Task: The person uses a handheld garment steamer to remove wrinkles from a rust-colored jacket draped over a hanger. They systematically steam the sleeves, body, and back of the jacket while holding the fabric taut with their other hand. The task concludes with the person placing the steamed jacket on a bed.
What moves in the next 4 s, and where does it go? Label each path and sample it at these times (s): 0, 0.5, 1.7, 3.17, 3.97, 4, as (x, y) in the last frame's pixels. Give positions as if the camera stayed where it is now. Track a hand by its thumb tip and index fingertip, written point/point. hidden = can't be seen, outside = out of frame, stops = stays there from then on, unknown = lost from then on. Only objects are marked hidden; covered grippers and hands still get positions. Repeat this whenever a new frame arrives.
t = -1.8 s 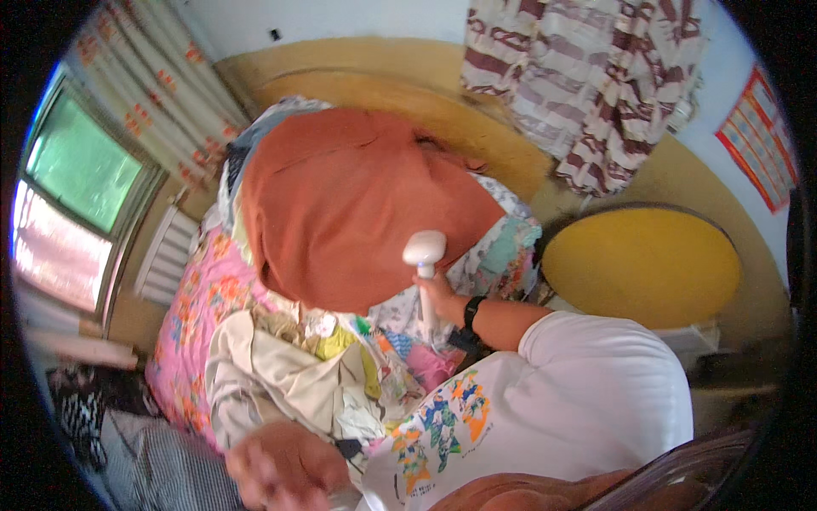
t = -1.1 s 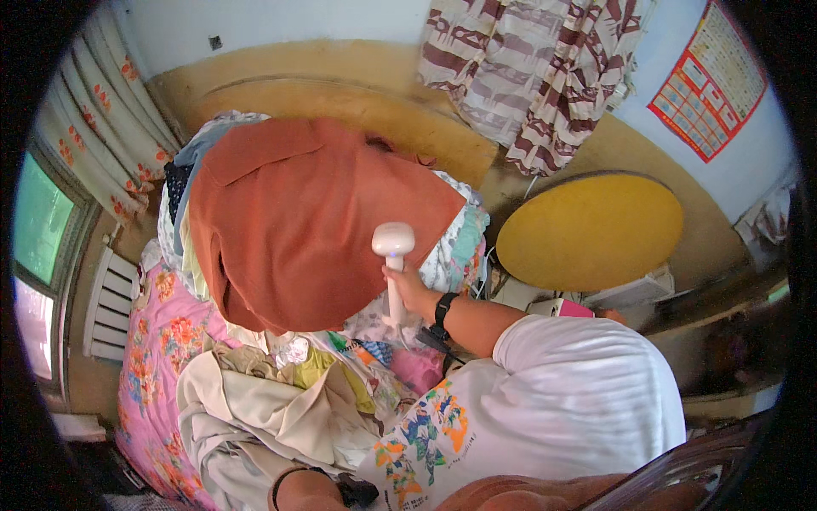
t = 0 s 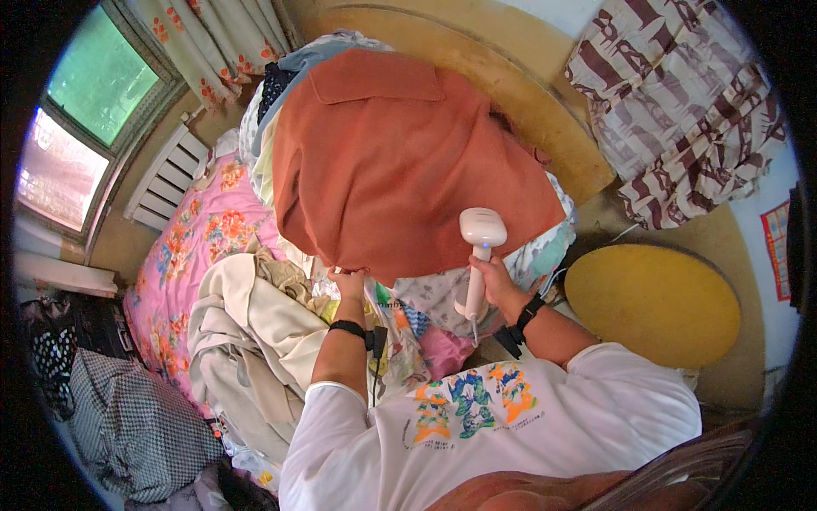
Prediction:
white handheld garment steamer: (483, 240) (444, 258) (480, 229) (401, 266) (485, 243) (490, 240)
left hand: (364, 268)/(335, 261) (354, 264)/(346, 252) (329, 281)/(334, 277) (337, 295)/(341, 298) (330, 297)/(334, 299) (330, 297)/(334, 299)
right hand: (471, 257)/(471, 260) (439, 281)/(439, 277) (467, 245)/(470, 244) (400, 290)/(399, 281) (471, 262)/(473, 256) (475, 257)/(478, 253)

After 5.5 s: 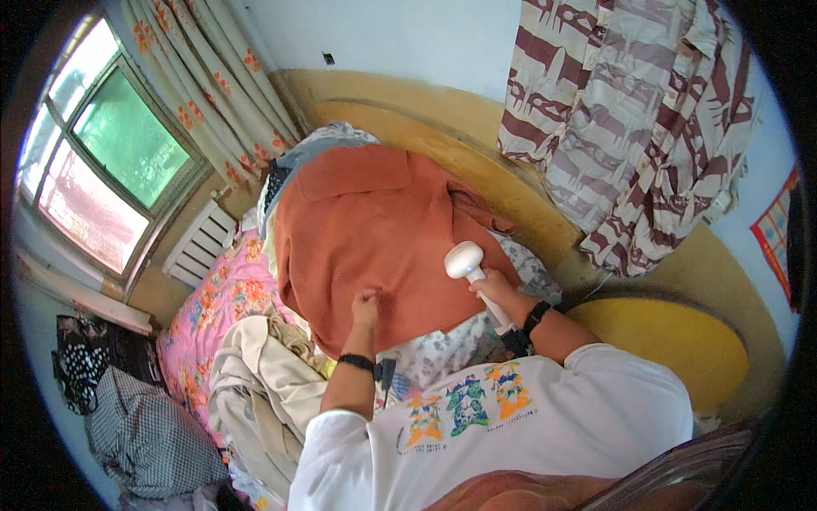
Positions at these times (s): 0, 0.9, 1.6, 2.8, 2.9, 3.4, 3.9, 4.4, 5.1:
white handheld garment steamer: (470, 268) (524, 246) (440, 266) (515, 244) (503, 242) (452, 253) (450, 240) (484, 217) (537, 228)
rust-colored jacket on a wooden hanger: (383, 243) (384, 244) (342, 302) (343, 287) (333, 294) (320, 299) (260, 285) (250, 228) (389, 223)
left hand: (373, 295)/(374, 293) (437, 257)/(424, 258) (301, 370)/(292, 368) (380, 290)/(372, 287) (358, 299)/(356, 297) (246, 305)/(233, 299) (112, 313)/(99, 306) (38, 246)/(26, 221) (287, 153)/(262, 143)
right hand: (471, 287)/(472, 280) (530, 266)/(525, 256) (453, 286)/(446, 273) (523, 267)/(515, 252) (511, 265)/(504, 251) (464, 274)/(456, 260) (462, 261)/(454, 248) (494, 243)/(481, 228) (544, 254)/(539, 237)

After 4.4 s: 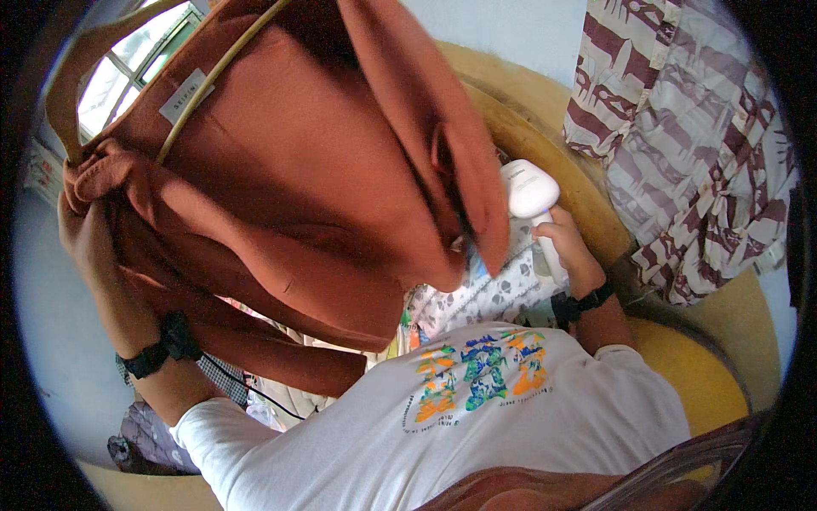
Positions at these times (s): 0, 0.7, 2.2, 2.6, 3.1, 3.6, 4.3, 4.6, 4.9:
white handheld garment steamer: (534, 202) (586, 224) (527, 248) (510, 261) (500, 267) (438, 274) (453, 267) (428, 302) (436, 273)
rust-colored jacket on a wooden hanger: (300, 179) (444, 191) (447, 223) (443, 223) (452, 221) (444, 225) stops
left hand: (97, 187)/(86, 167) (351, 112)/(327, 100) (426, 311)/(423, 311) (416, 307)/(410, 309) (417, 302)/(417, 305) (394, 312)/(397, 316) stops
right hand: (538, 230)/(530, 212) (588, 252)/(587, 234) (533, 272)/(530, 255) (516, 282)/(514, 264) (505, 290)/(504, 273) (435, 290)/(442, 280) (443, 285)/(453, 280) (422, 316)/(431, 309) (427, 292)/(435, 285)

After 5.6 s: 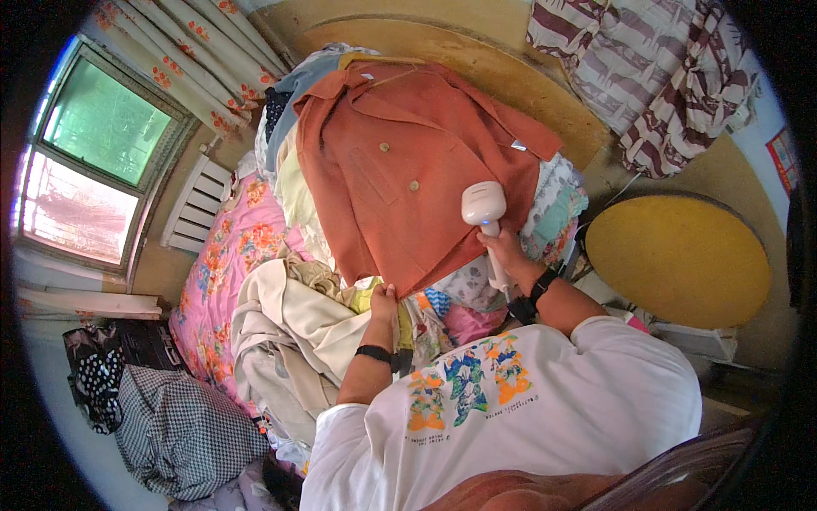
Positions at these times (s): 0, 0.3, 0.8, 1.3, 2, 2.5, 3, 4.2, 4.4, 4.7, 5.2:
white handheld garment steamer: (486, 216) (471, 237) (460, 177) (477, 225) (410, 222) (468, 231) (461, 214) (415, 221) (432, 240) (408, 213) (460, 224)
right hand: (477, 236)/(481, 230) (468, 255)/(474, 242) (451, 192)/(460, 189) (475, 243)/(481, 234) (412, 240)/(416, 231) (468, 245)/(474, 235) (459, 232)/(466, 226) (415, 238)/(420, 235) (430, 254)/(431, 248) (409, 232)/(415, 226) (457, 242)/(467, 232)

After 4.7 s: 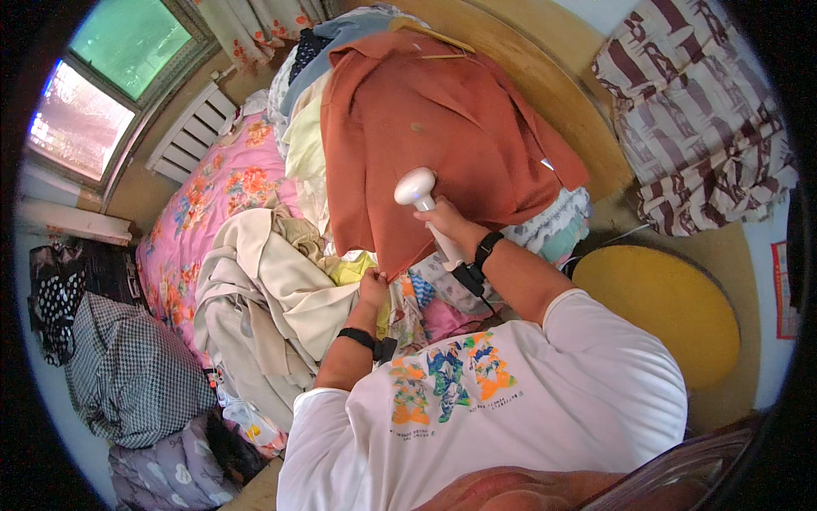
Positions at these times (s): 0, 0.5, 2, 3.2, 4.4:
white handheld garment steamer: (420, 197) (469, 222) (598, 184) (537, 182) (505, 164)
rust-colored jacket on a wooden hanger: (434, 146) (436, 151) (448, 134) (426, 153) (416, 149)
left hand: (384, 273)/(384, 272) (387, 273)/(384, 272) (530, 155)/(525, 156) (444, 209)/(449, 226) (392, 198)/(391, 201)
right hand: (417, 217)/(423, 212) (462, 239)/(474, 232) (601, 204)/(596, 188) (546, 203)/(538, 187) (510, 181)/(504, 171)

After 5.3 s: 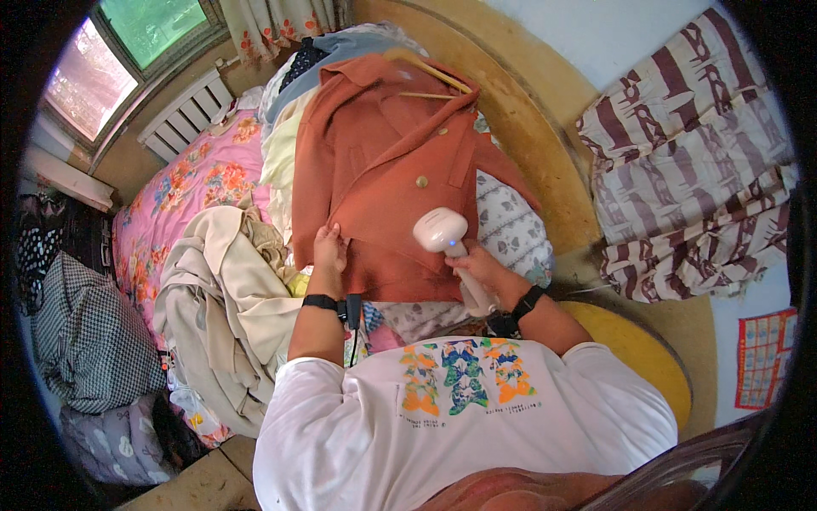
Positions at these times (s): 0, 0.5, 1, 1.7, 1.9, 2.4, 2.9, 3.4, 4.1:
white handheld garment steamer: (447, 239) (433, 227) (447, 220) (419, 216) (395, 241) (393, 200) (371, 194) (362, 203) (403, 221)
left hand: (337, 223)/(336, 218) (341, 227)/(336, 225) (366, 178)/(359, 178) (337, 218)/(334, 223) (336, 221)/(334, 222) (322, 230)/(320, 228) (308, 255)/(306, 252) (297, 252)/(298, 263) (311, 254)/(310, 265)
right hand: (447, 263)/(446, 251) (427, 247)/(432, 237) (437, 239)/(442, 237) (407, 234)/(412, 235) (388, 259)/(393, 254) (379, 219)/(385, 220) (360, 213)/(366, 212) (350, 219)/(357, 219) (386, 238)/(395, 230)

